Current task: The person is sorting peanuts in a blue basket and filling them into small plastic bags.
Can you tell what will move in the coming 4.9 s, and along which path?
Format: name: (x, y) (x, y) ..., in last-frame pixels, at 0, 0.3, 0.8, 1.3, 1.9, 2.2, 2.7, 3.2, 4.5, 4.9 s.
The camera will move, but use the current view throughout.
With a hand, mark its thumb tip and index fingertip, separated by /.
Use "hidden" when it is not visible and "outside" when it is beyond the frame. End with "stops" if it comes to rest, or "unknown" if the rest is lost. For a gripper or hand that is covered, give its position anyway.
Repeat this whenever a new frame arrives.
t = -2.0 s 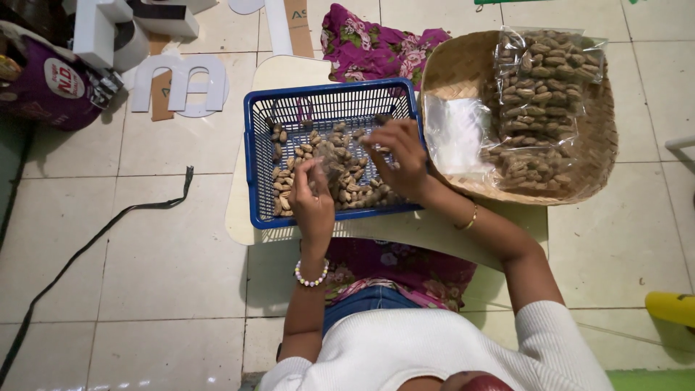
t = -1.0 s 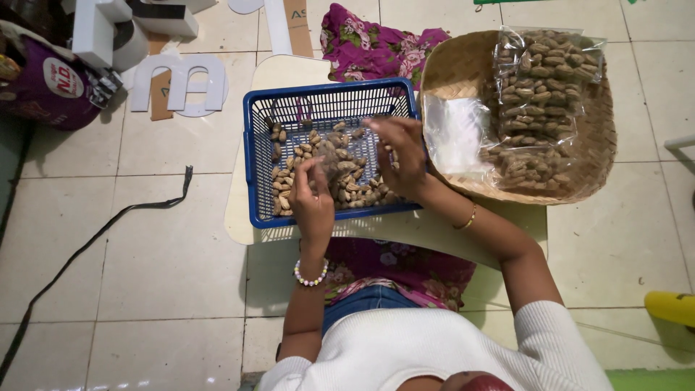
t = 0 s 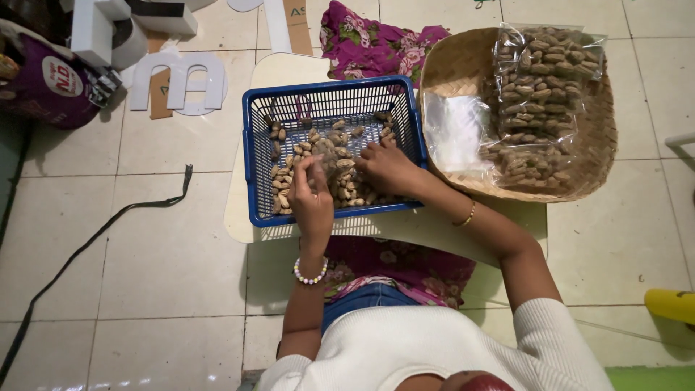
clear plastic bag of peanuts: (330, 156) (329, 156) (326, 157) (326, 155) (327, 150) (329, 152) (331, 155) (336, 157) (357, 168) (343, 154)
left hand: (314, 166)/(320, 158) (312, 165)/(319, 158) (316, 165)/(321, 160) (316, 163)/(319, 155) (314, 158)/(319, 153) (317, 158)/(319, 153) (320, 158)/(321, 152) (321, 156)/(325, 153) (361, 184)/(354, 162) (346, 169)/(334, 150)
right hand: (364, 176)/(363, 167) (361, 140)/(358, 134) (359, 150)/(360, 140) (364, 128)/(362, 121) (369, 170)/(367, 157) (363, 129)/(366, 126) (357, 137)/(356, 128) (355, 151)/(350, 140) (386, 137)/(383, 137) (351, 166)/(351, 140)

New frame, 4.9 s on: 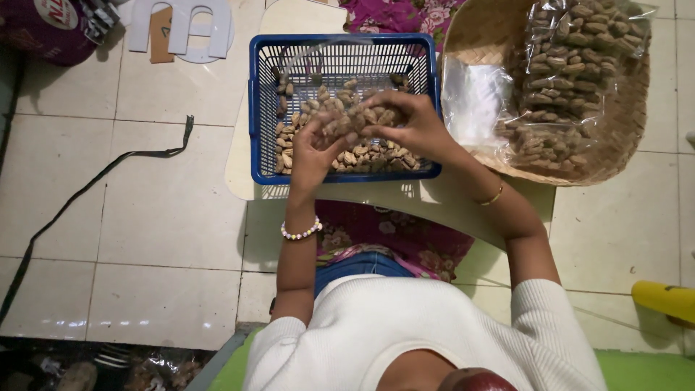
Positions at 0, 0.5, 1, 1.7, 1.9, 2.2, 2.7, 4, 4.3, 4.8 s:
clear plastic bag of peanuts: (354, 119) (349, 114) (348, 111) (352, 109) (352, 108) (358, 107) (373, 88) (439, 206) (457, 210) (488, 218)
left hand: (356, 137)/(345, 114) (344, 123)/(338, 101) (342, 124)/(336, 104) (328, 117)/(335, 99) (329, 119)/(335, 102) (331, 123)/(330, 100) (367, 137)/(322, 94) (416, 210)/(443, 188) (423, 211)/(435, 202) (448, 219)/(455, 207)
right hand: (362, 134)/(365, 105) (368, 121)/(361, 98) (381, 98)/(362, 91) (390, 87)/(368, 81) (391, 87)/(368, 80) (394, 85)/(374, 79) (425, 89)/(403, 71) (480, 197)/(482, 194) (508, 209)/(506, 212) (528, 227)/(529, 220)

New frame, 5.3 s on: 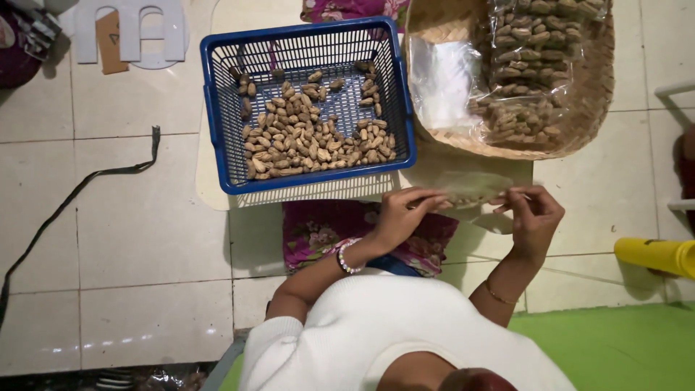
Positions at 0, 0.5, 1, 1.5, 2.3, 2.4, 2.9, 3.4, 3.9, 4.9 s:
clear plastic bag of peanuts: (471, 195) (467, 194) (460, 191) (459, 190) (455, 198) (454, 201) (457, 207) (456, 204) (452, 205) (447, 207)
left hand: (441, 198)/(443, 193) (440, 204)/(447, 201) (431, 203)/(433, 200) (431, 197)/(434, 191) (426, 209)/(427, 203) (426, 209)/(426, 201) (427, 205)/(428, 202) (425, 198)/(423, 198) (425, 200)/(419, 206) (412, 209)/(411, 213)
right hand: (512, 191)/(512, 193) (507, 211)/(513, 210) (497, 211)/(502, 210) (502, 204)/(503, 205) (490, 211)/(494, 209) (489, 211)/(492, 209) (492, 214)/(492, 212) (494, 196)/(492, 200) (487, 197)/(483, 206) (484, 204)/(482, 208)

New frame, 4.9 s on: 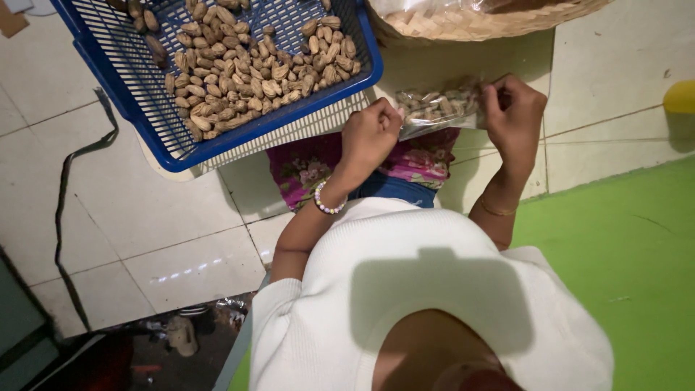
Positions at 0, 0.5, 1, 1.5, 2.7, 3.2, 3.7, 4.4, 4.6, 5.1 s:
clear plastic bag of peanuts: (439, 106) (443, 109) (426, 126) (416, 121) (398, 139) outside outside outside outside outside
left hand: (394, 121)/(394, 126) (429, 143)/(440, 91) (408, 113)/(431, 98) (406, 113)/(400, 102) (404, 146)/(393, 107) (385, 173)/(385, 119) (371, 160)/(368, 119) (334, 153)/(322, 117) (281, 89)/(263, 69) (272, 47)/(243, 11)
right hand: (487, 89)/(486, 95) (482, 94)/(485, 100) (438, 140)/(439, 97) (427, 130)/(450, 54) (416, 153)/(422, 112) outside outside outside outside outside

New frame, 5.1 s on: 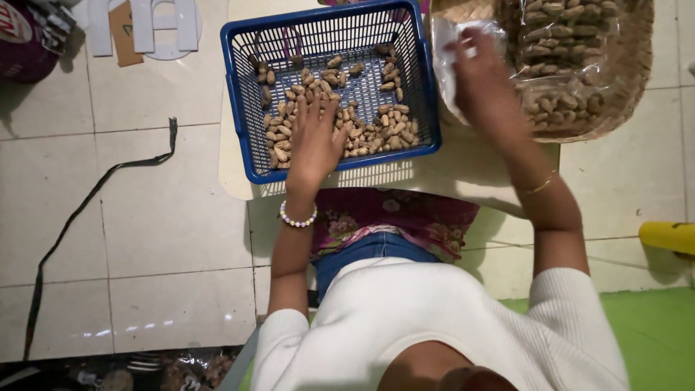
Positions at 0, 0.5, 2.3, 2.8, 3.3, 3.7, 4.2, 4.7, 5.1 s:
empty clear plastic bag: hidden hidden (463, 74) (380, 103) (298, 73) (277, 68) (285, 74) (283, 75) (278, 76)
left hand: (346, 133)/(334, 107) (350, 132)/(339, 112) (450, 73)/(453, 75) (385, 44)/(387, 21) (291, 98)/(287, 89) (276, 101)/(270, 92) (281, 100)/(275, 92) (283, 106)/(279, 98) (278, 103)/(273, 96)
right hand: (457, 67)/(452, 47) (466, 112)/(458, 81) unknown

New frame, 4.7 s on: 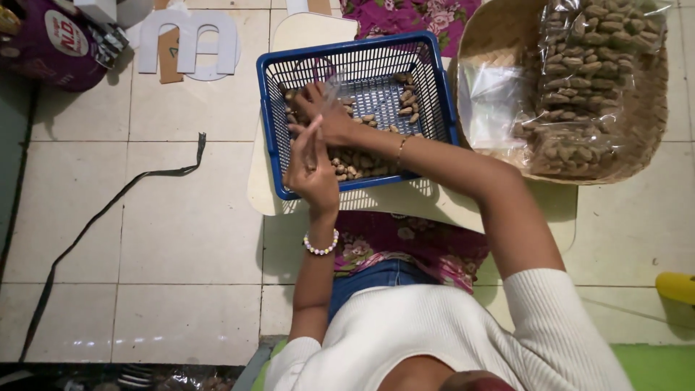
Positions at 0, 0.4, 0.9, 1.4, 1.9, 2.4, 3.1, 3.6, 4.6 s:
empty clear plastic bag: (326, 101) (323, 102) (350, 105) (354, 109) (353, 111) (354, 113) (353, 113) (352, 113) (346, 127)
left hand: (323, 128)/(321, 121) (319, 126)/(317, 119) (341, 128)/(339, 120) (338, 133)/(337, 125) (337, 136)/(336, 128) (336, 136)/(336, 127) (336, 137)/(335, 129) (336, 136)/(335, 130) (345, 140)/(343, 131)
right hand: (289, 128)/(294, 105) (333, 177)/(324, 156) (358, 173)/(353, 158) (364, 169)/(362, 152) (370, 166)/(362, 158) (374, 162)/(359, 159) (379, 156)/(358, 154) (378, 153)/(353, 151) (359, 123)/(352, 123)

